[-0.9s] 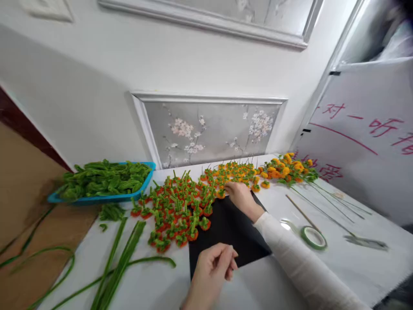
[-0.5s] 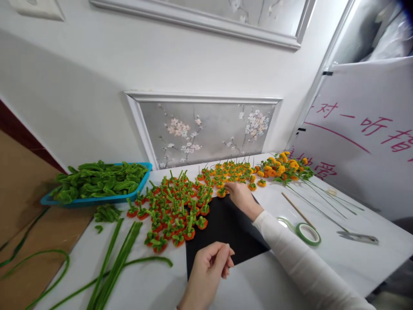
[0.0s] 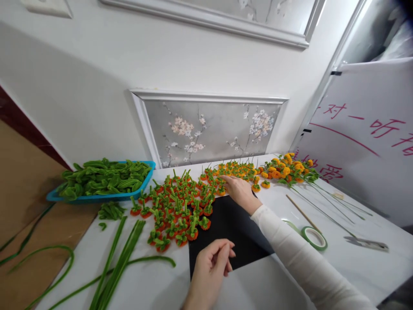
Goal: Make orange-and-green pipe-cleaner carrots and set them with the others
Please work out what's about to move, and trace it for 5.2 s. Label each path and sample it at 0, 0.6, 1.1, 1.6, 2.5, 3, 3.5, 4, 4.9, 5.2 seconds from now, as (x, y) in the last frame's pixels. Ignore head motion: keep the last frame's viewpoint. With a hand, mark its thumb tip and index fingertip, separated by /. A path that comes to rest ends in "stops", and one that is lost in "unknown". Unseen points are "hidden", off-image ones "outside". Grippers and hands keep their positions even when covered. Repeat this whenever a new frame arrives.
orange pipe-cleaner carrot with green stem: hidden hidden hidden hidden (226, 235) (226, 235) (227, 238) (218, 233) (235, 233) (236, 233)
orange pipe-cleaner carrot with green stem: hidden hidden hidden hidden (219, 215) (230, 216) stops
orange pipe-cleaner carrot with green stem: hidden hidden hidden hidden (226, 211) (239, 211) stops
orange pipe-cleaner carrot with green stem: hidden hidden hidden hidden hidden hidden (206, 177) (251, 218) stops
left hand: (230, 242)/(234, 245) (220, 235)/(198, 220) (217, 235)/(194, 222) (221, 234)/(196, 220) (222, 238)/(202, 221) (224, 247)/(221, 224) (231, 262)/(247, 256) (222, 248)/(238, 243) (235, 231)/(243, 228) (236, 234)/(246, 233)
right hand: (225, 184)/(221, 178) (215, 182)/(211, 182) (218, 183)/(213, 184) (218, 183)/(212, 182) (224, 206)/(221, 212) (212, 187)/(208, 186) (207, 184)/(208, 188) (260, 209)/(255, 216) (203, 181)/(200, 177) (198, 185)/(202, 184)

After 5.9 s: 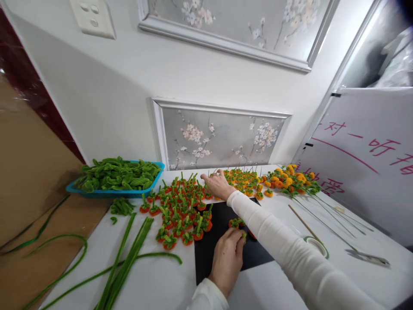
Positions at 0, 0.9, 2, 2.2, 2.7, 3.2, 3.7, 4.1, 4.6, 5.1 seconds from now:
orange pipe-cleaner carrot with green stem: (243, 234) (242, 230) (249, 223) (251, 225) (254, 229) (265, 235) (272, 242) (271, 246) (270, 246) (264, 245)
orange pipe-cleaner carrot with green stem: (206, 191) (285, 207) (269, 216) stops
orange pipe-cleaner carrot with green stem: hidden (295, 218) (278, 225) stops
green floral tape roll: (316, 247) (316, 247) (321, 232) (309, 227) (317, 236) (307, 252) (295, 251) (293, 254) (290, 250) (285, 247)
left hand: (241, 237)/(251, 239) (241, 225)/(245, 224) (253, 227)/(244, 215) (256, 230)/(247, 219) (254, 228)/(249, 222) (263, 236)/(257, 229) (273, 247)/(268, 237) (269, 241)/(267, 236) (265, 240)/(262, 238) (261, 240)/(262, 239)
right hand: (204, 190)/(204, 179) (296, 204)/(286, 206) (312, 230)/(306, 220) (302, 229)/(299, 225) (313, 235)/(307, 237) (298, 247)/(296, 253) (276, 240)/(275, 248) (273, 240)/(269, 244) (269, 243)/(265, 249) (264, 240)/(259, 239)

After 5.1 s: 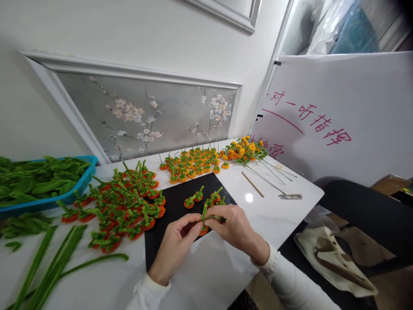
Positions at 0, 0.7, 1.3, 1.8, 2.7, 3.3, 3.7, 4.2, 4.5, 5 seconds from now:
orange pipe-cleaner carrot with green stem: (203, 227) (198, 243) (195, 243) (196, 247) (198, 227) (199, 220) (198, 226) (195, 222) (198, 225) (194, 225)
left hand: (203, 222)/(206, 220) (206, 234)/(199, 241) (203, 234)/(197, 241) (202, 232)/(201, 247) (201, 222)/(198, 221) (205, 224)/(202, 216) (196, 214)/(198, 214) (203, 221)/(199, 214) (196, 215)/(201, 218) (203, 226)/(203, 226)
right hand: (209, 220)/(204, 221) (227, 227)/(209, 217) (214, 236)/(210, 221) (201, 242)/(198, 237) (204, 222)/(203, 227) (205, 219)/(204, 224) (205, 219)/(200, 226) stops

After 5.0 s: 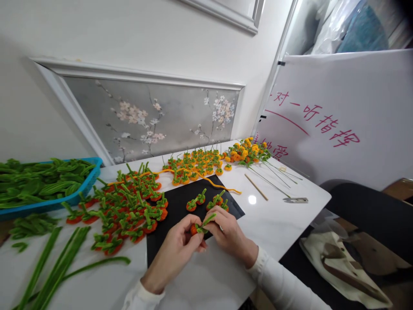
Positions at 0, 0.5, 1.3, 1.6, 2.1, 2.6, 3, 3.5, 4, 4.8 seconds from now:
orange pipe-cleaner carrot with green stem: (197, 229) (201, 230) (199, 228) (196, 229) (194, 233) (199, 232) (198, 251) (199, 252) (198, 249) (200, 247)
left hand: (206, 231)/(205, 230) (208, 236)/(205, 219) (208, 232)/(206, 222) (206, 231)/(205, 232) (207, 233)/(202, 233) (204, 237)/(200, 244) (208, 242)/(204, 249) (207, 243)/(198, 251) (202, 241)/(198, 255) (209, 236)/(198, 254)
right hand: (207, 222)/(203, 229) (209, 224)/(210, 231) (207, 223)/(208, 230) (209, 222)/(204, 228) (205, 228)/(204, 233) (205, 228)/(200, 234) (201, 232)/(199, 234) (200, 237)/(199, 233) (201, 237)/(200, 232) (200, 231)/(200, 233)

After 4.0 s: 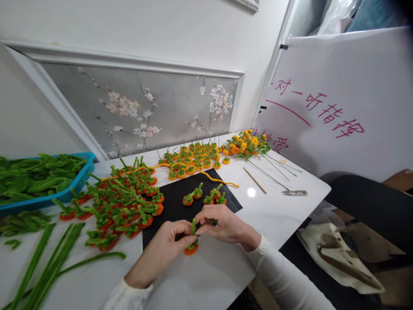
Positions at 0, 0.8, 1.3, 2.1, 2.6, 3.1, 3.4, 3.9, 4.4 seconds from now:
orange pipe-cleaner carrot with green stem: (192, 245) (193, 243) (195, 237) (193, 242) (189, 240) (187, 242) stops
left hand: (196, 237)/(192, 251) (203, 232)/(192, 250) (204, 225)/(204, 230) (201, 227)/(201, 241) (200, 225)/(197, 234) (197, 223)/(195, 239) (199, 225)/(201, 237) (197, 224)/(197, 235) (199, 225)/(198, 232)
right hand: (195, 233)/(194, 228) (194, 228)/(194, 229) (196, 222)/(198, 226) (197, 221)/(195, 221) (197, 219)/(195, 222) (199, 218)/(194, 216) (201, 217)/(196, 224) stops

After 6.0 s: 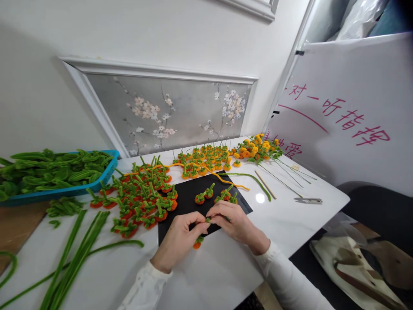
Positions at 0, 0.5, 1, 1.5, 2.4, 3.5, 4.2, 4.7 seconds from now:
left hand: (208, 222)/(207, 234) (209, 220)/(208, 236) (211, 222)/(209, 231) (209, 223)/(207, 236) (210, 224)/(208, 236) (213, 224)/(208, 245) (215, 227)/(210, 227) (214, 225)/(210, 228)
right hand: (212, 217)/(207, 219) (212, 215)/(208, 221) (212, 216)/(208, 223) (212, 217)/(209, 220) (213, 216)/(210, 223) (213, 216)/(212, 223) (250, 194)/(243, 191) (309, 203)/(304, 200)

